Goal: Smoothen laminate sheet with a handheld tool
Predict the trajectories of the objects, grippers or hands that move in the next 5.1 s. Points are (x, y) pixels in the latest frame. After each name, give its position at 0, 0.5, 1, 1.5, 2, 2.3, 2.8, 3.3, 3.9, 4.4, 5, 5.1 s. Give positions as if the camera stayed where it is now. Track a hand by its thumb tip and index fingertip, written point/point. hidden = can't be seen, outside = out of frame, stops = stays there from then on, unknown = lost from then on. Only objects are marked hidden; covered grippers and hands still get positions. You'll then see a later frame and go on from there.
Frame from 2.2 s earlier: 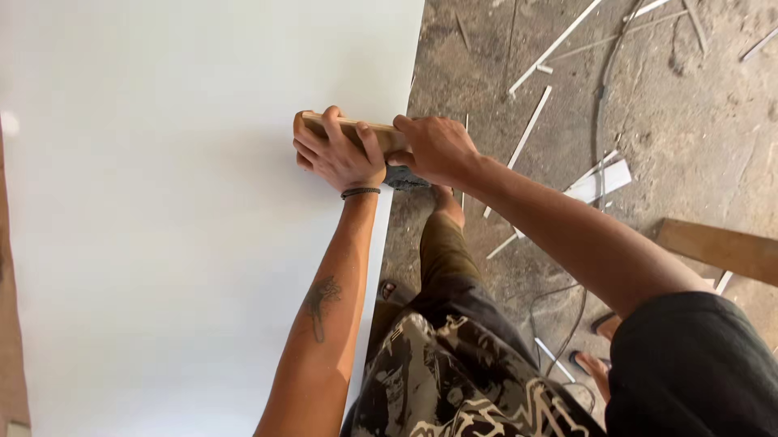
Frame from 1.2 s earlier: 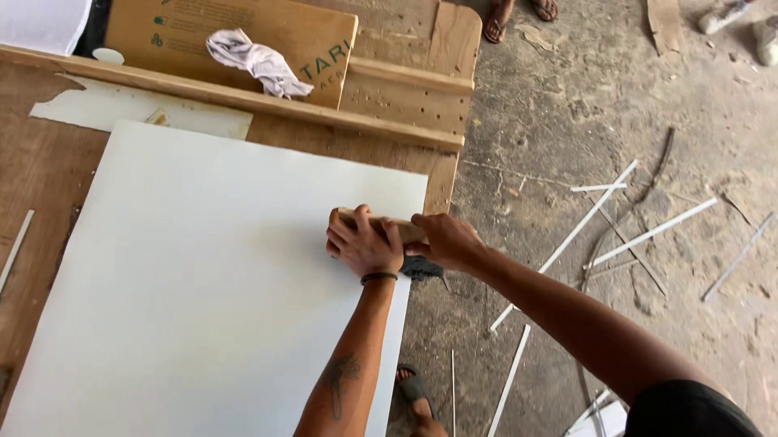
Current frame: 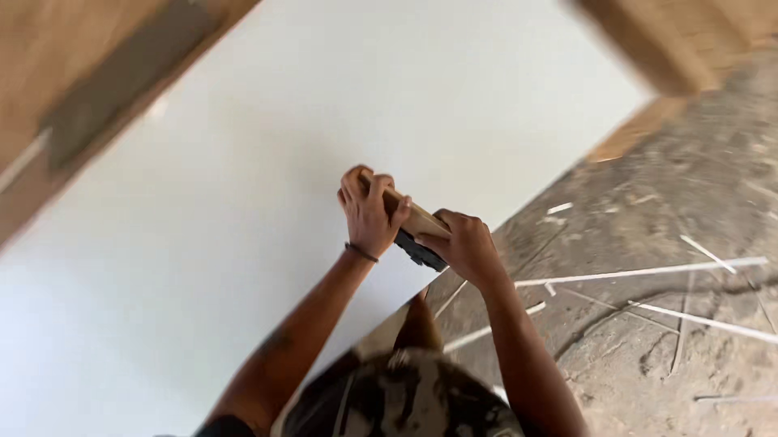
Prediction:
wooden squeegee block with black edge: (402, 222) (165, 364) (149, 375) (234, 299) (352, 211) (447, 145) (577, 40) outside (282, 288) (201, 340) (138, 328) (141, 321)
left hand: (412, 199)/(389, 191) (155, 352)/(146, 340) (140, 371)/(137, 349) (232, 294)/(226, 273) (361, 198)/(345, 180) (459, 128)/(443, 108) (593, 20)/outside outside (273, 273)/(256, 285) (190, 328)/(184, 340) (120, 313)/(120, 318) (120, 306)/(117, 310)
right hand: (421, 240)/(432, 226) (186, 382)/(205, 368) (174, 394)/(192, 384) (255, 324)/(268, 318) (370, 236)/(381, 225) (466, 168)/(475, 163) (592, 63)/(600, 57) (624, 18)/outside (304, 287)/(307, 268) (191, 317)/(217, 321) (135, 300)/(157, 313) (146, 303)/(165, 310)

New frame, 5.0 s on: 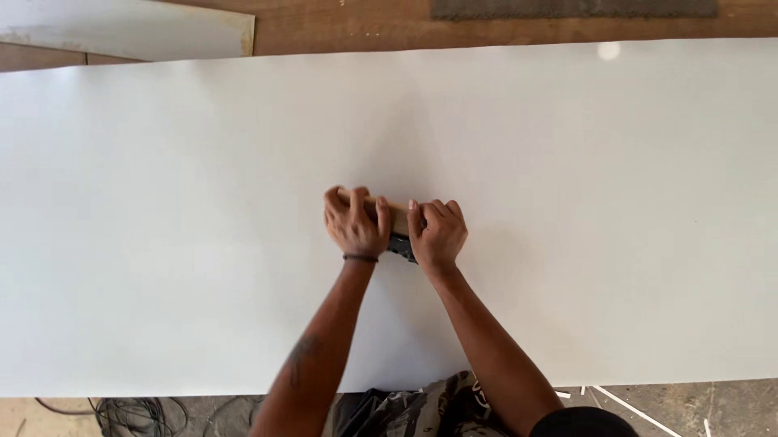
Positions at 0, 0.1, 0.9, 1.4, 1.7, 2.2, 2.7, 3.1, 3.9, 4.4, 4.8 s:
wooden squeegee block with black edge: (388, 222) (393, 218) (439, 207) (565, 199) (644, 203) outside outside outside (486, 282) (414, 263) (404, 218)
left hand: (381, 198)/(366, 198) (387, 191)/(371, 189) (447, 187)/(427, 173) (578, 182)/(556, 161) (664, 188)/(640, 166) outside outside outside (472, 270)/(453, 277) (396, 248)/(381, 254) (389, 198)/(371, 202)
right hand: (414, 199)/(418, 223) (412, 206)/(427, 226) (451, 230)/(461, 223) (578, 226)/(582, 223) (653, 231)/(657, 230) outside outside outside (503, 274)/(513, 255) (433, 228)/(446, 245) (434, 188)/(442, 207)

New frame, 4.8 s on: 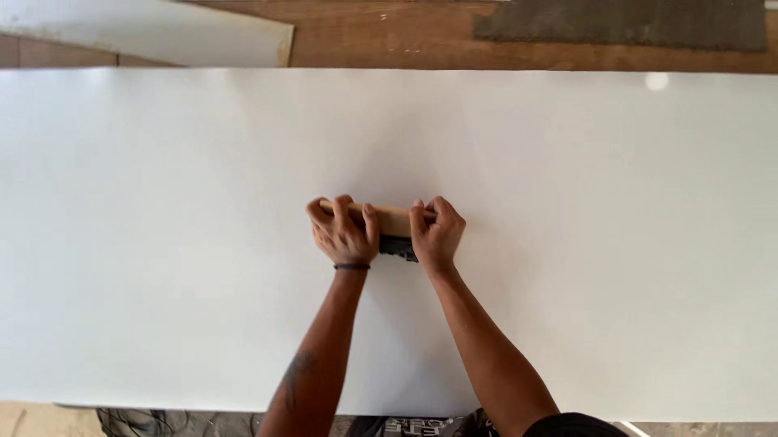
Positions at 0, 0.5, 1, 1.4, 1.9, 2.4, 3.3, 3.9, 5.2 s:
wooden squeegee block with black edge: (382, 227) (453, 196) (605, 204) outside outside outside (525, 357) (401, 326) (571, 118)
left hand: (368, 204)/(350, 205) (465, 171)/(446, 159) (625, 182)/(599, 160) outside outside outside (508, 339)/(484, 340) (385, 308)/(368, 310) (596, 86)/(575, 69)
right hand: (419, 200)/(425, 222) (487, 199)/(487, 226) (645, 219)/(630, 246) outside outside outside (551, 322)/(564, 334) (439, 296)/(440, 313) (612, 132)/(596, 156)

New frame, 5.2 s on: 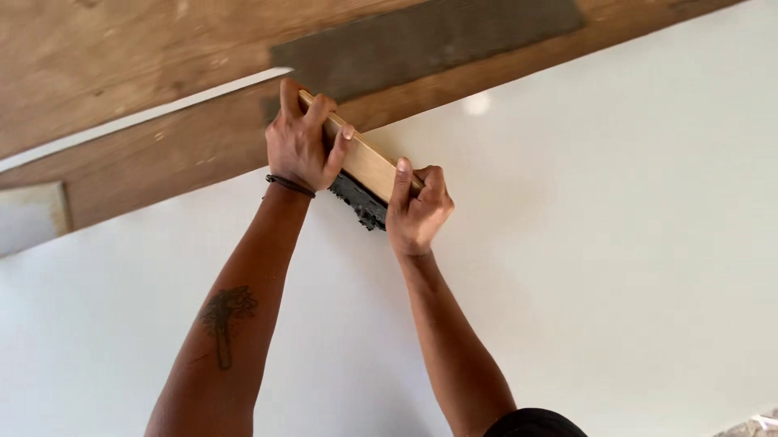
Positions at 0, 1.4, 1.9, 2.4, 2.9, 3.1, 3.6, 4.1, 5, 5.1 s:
wooden squeegee block with black edge: (356, 165) outside outside outside outside outside outside outside outside outside
left hand: (354, 127)/(331, 115) outside outside outside outside outside outside outside outside outside
right hand: (406, 161)/(410, 188) outside outside outside outside outside outside outside outside outside

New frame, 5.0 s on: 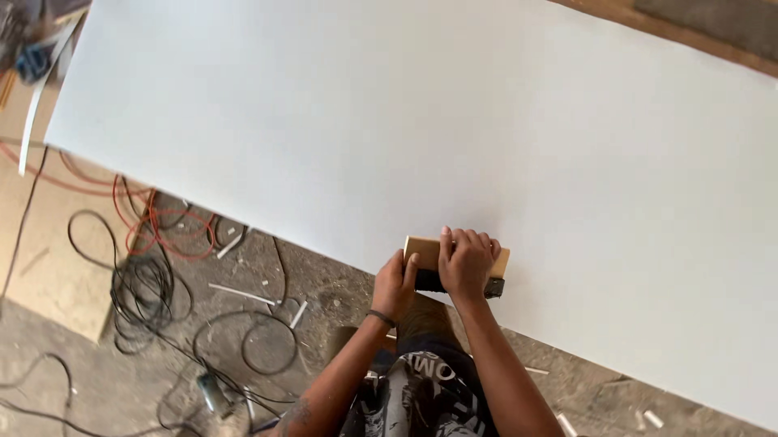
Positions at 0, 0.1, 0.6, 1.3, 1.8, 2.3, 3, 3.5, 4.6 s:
wooden squeegee block with black edge: (455, 265) (450, 258) (395, 247) (390, 254) (375, 223) (407, 153) (397, 186) (368, 233) outside
left hand: (416, 256)/(408, 271) (415, 245)/(404, 259) (362, 230)/(347, 234) (314, 140)/(312, 101) (260, 241)/(258, 199) (213, 300)/(215, 254) (315, 140)/(315, 98) (254, 111)/(247, 76) (252, 120)/(243, 83)
right hand: (443, 230)/(450, 247) (443, 220)/(448, 243) (393, 210)/(396, 233) (394, 224)/(394, 237) (380, 198)/(379, 210) (414, 128)/(412, 140) (410, 160)/(402, 177) (373, 203)/(369, 219) outside

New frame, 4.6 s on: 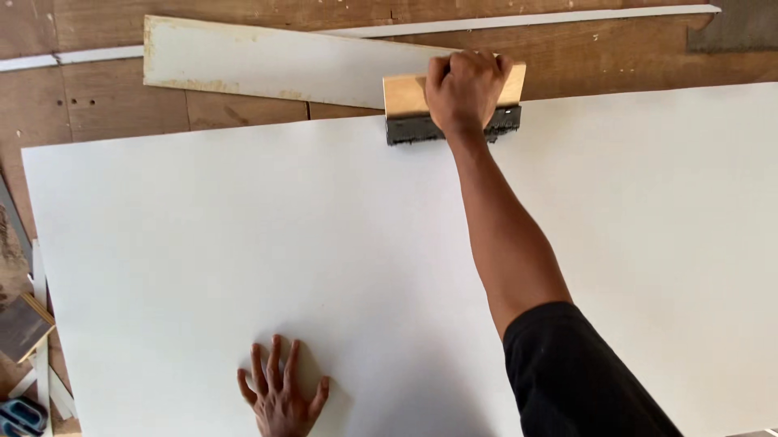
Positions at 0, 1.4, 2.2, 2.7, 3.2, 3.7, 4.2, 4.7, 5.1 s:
wooden squeegee block with black edge: (453, 104) outside (374, 202) (360, 103) (371, 236) outside (348, 411) (307, 167) (296, 94)
left hand: (327, 376)/(294, 341) (177, 356)/(119, 341) (178, 362)/(124, 346) (178, 362)/(123, 347) (182, 363)/(127, 344) (167, 364)/(127, 349) (126, 366)/(85, 379) (131, 381)/(90, 393) (133, 376)/(92, 388)
right hand: (449, 61)/(450, 87) (432, 412)/(435, 432) (368, 169)/(373, 191) (351, 54)/(353, 85) (381, 232)/(387, 250) (367, 423)/(373, 433) (340, 372)/(343, 391) (289, 121)/(300, 149) (277, 41)/(292, 77)

